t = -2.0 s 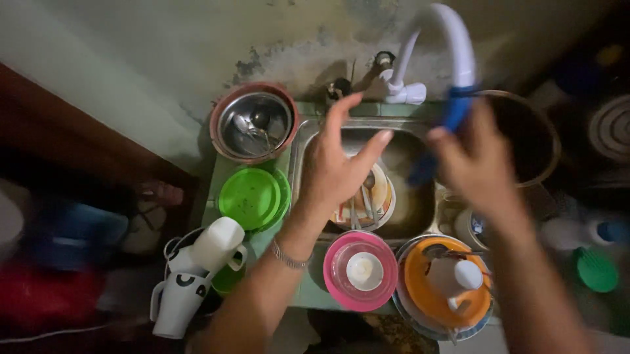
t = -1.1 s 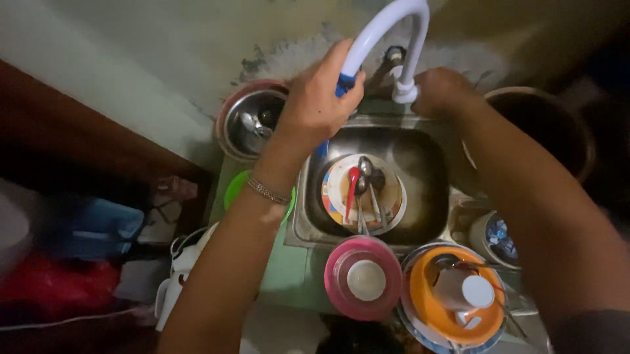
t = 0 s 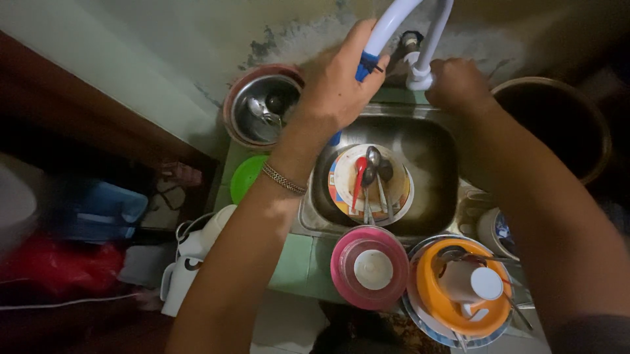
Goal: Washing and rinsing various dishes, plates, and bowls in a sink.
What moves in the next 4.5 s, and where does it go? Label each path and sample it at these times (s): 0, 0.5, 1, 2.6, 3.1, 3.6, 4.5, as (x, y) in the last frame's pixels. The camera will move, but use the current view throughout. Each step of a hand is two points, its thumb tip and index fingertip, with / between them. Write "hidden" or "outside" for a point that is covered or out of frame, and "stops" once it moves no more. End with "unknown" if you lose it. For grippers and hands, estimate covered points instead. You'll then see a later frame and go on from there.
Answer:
white faucet spout with blue hose: (368, 63) (369, 60) (375, 55) (328, 95) stops
white mug with black print: (474, 282) (474, 282) (474, 282) hidden (366, 225) (263, 247) (181, 292)
white mug with black print: (180, 286) (180, 286) (180, 286) (180, 286) (186, 286) (191, 289) (216, 286)
left hand: (386, 60)/(374, 20) (385, 59)/(370, 18) (391, 61)/(375, 20) (325, 300)/(319, 275) (177, 319)/(149, 306) (179, 312)/(142, 295) (231, 300)/(160, 293)

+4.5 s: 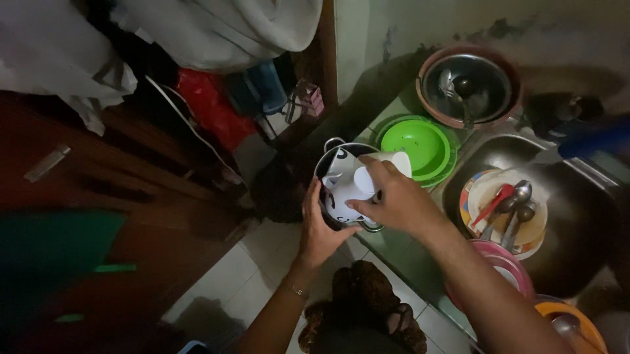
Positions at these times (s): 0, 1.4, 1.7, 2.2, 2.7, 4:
metal ladle and red utensil bunch: (568, 327) (544, 339) (529, 332) (555, 304) (454, 95) (449, 86)
left hand: (359, 228)/(318, 181) (532, 346)/(548, 301) (509, 322)/(519, 285) (469, 272)/(471, 242) (455, 234)/(443, 210) (463, 221)/(458, 205)
right hand: (351, 206)/(362, 160) outside outside (570, 351)/(574, 352) (449, 120)/(454, 118) (478, 214)/(479, 227)

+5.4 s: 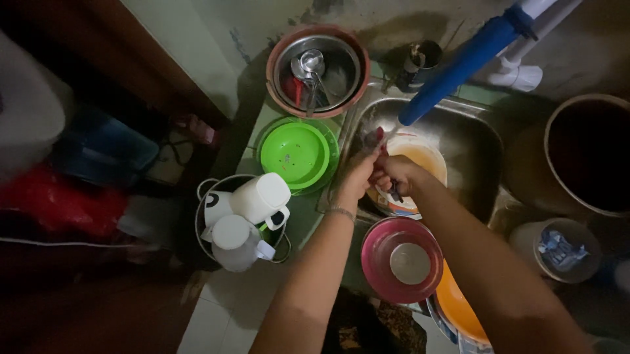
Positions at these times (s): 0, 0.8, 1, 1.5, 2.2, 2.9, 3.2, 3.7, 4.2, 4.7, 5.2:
bunch of red and metal spoons: (381, 152) (385, 157) (379, 141) (388, 144) (371, 153) (383, 162) (369, 130) (328, 68) (323, 67) stops
metal spoon: hidden hidden hidden hidden hidden hidden (329, 77) (301, 73) (293, 13) (357, 123) (376, 159)
left hand: (376, 151)/(378, 157) (381, 131)/(375, 131) (394, 138)/(389, 136) (395, 134)/(382, 126) (380, 149)/(371, 141) (387, 132)/(384, 143) (343, 77)/(338, 70) (305, 76)/(304, 78) (293, 17)/(289, 29) (357, 127)/(356, 134) (372, 148)/(381, 151)
right hand: (373, 161)/(376, 168) (376, 179)/(376, 181) (377, 175)/(377, 176) (392, 173)/(403, 163) (368, 178)/(372, 173) (378, 176)/(382, 184) (356, 143)/(355, 146) (329, 95)/(345, 82) (333, 102)/(343, 73) (364, 147)/(357, 153) (377, 174)/(376, 183)

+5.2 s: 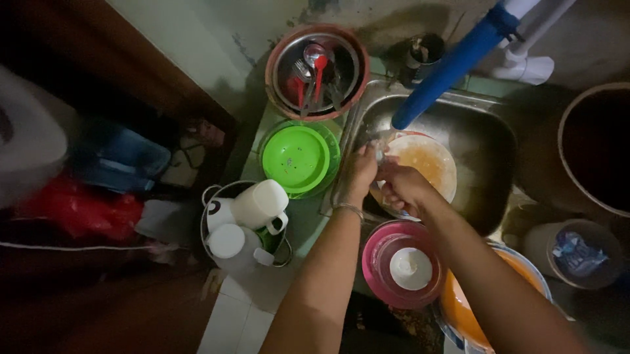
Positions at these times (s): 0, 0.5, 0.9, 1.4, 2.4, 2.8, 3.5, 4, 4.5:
metal spoon: (379, 155) (374, 130) (380, 149) (362, 158) (325, 57) stops
white floral plate: (419, 167) (419, 167) (419, 167) (419, 167) (417, 174) (416, 172) (429, 166) (443, 161) (494, 131)
plate with multicolored rim: (414, 173) (414, 173) (414, 173) (414, 173) (414, 173) (410, 172) (427, 172) (431, 176) (433, 171)
left hand: (376, 143)/(386, 146) (362, 140)/(375, 152) (386, 179)/(394, 178) (375, 169)/(385, 175) (369, 148)/(365, 137) (380, 180)/(369, 171) (390, 161)/(393, 166) (394, 170)/(397, 167) (410, 170)/(406, 151)
right hand: (379, 172)/(378, 181) (365, 139)/(369, 146) (371, 163)/(369, 172) (393, 151)/(391, 156) (438, 172)/(453, 162) (442, 179)/(460, 173) (454, 168)/(456, 177) (474, 160)/(489, 157) (512, 143)/(535, 135)

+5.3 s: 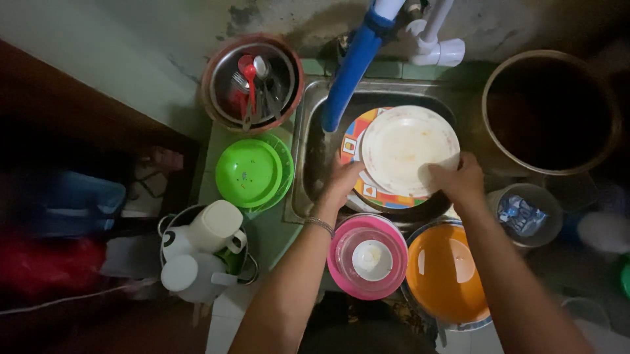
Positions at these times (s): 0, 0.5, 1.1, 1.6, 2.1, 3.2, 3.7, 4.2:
white floral plate: (411, 150) (399, 157) (456, 140) (468, 164) (469, 174) (464, 177) (423, 165) (372, 173)
plate with multicolored rim: (394, 159) (391, 162) (442, 151) (456, 175) (451, 188) (455, 198) (409, 181) (357, 188)
amber glass plate: (367, 172) (354, 163) (392, 156) (362, 159) (345, 148) (376, 153) (367, 146) hidden
left hand: (363, 161)/(357, 144) (340, 151)/(344, 144) (377, 155)/(370, 128) (321, 157)/(329, 155) (316, 163)/(319, 155) (356, 160)/(352, 136) (348, 152)/(354, 148) (336, 171)/(337, 162)
right hand: (433, 166)/(448, 158) (422, 171)/(423, 163) (473, 156)/(499, 124) (490, 181)/(514, 157) (494, 195)/(520, 171) (482, 200)/(511, 171) (446, 177)/(467, 159) (389, 184)/(411, 149)

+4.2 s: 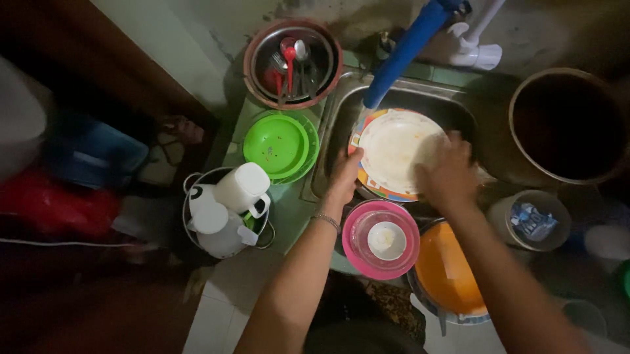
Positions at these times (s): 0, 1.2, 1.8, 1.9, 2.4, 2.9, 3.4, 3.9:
white floral plate: (404, 152) (375, 137) (378, 146) (372, 146) (373, 143) (391, 156) (422, 169) (434, 162)
plate with multicolored rim: (398, 155) (384, 129) (373, 144) (374, 143) (373, 141) (393, 160) (423, 171) (437, 164)
amber glass plate: hidden (365, 170) (368, 179) (364, 180) (374, 180) hidden hidden hidden
left hand: (363, 151)/(363, 144) (328, 150)/(324, 148) (325, 153)/(328, 150) (325, 154)/(330, 150) (326, 149)/(335, 145) (364, 155)/(366, 152) (390, 167)/(394, 163) (406, 157)/(402, 140)
right hand: (413, 170)/(439, 140) (363, 148)/(374, 134) (358, 160)/(364, 133) (356, 161)/(359, 134) (388, 132)/(405, 108) (415, 157)/(414, 164) (447, 168)/(441, 172) (453, 177)/(445, 172)

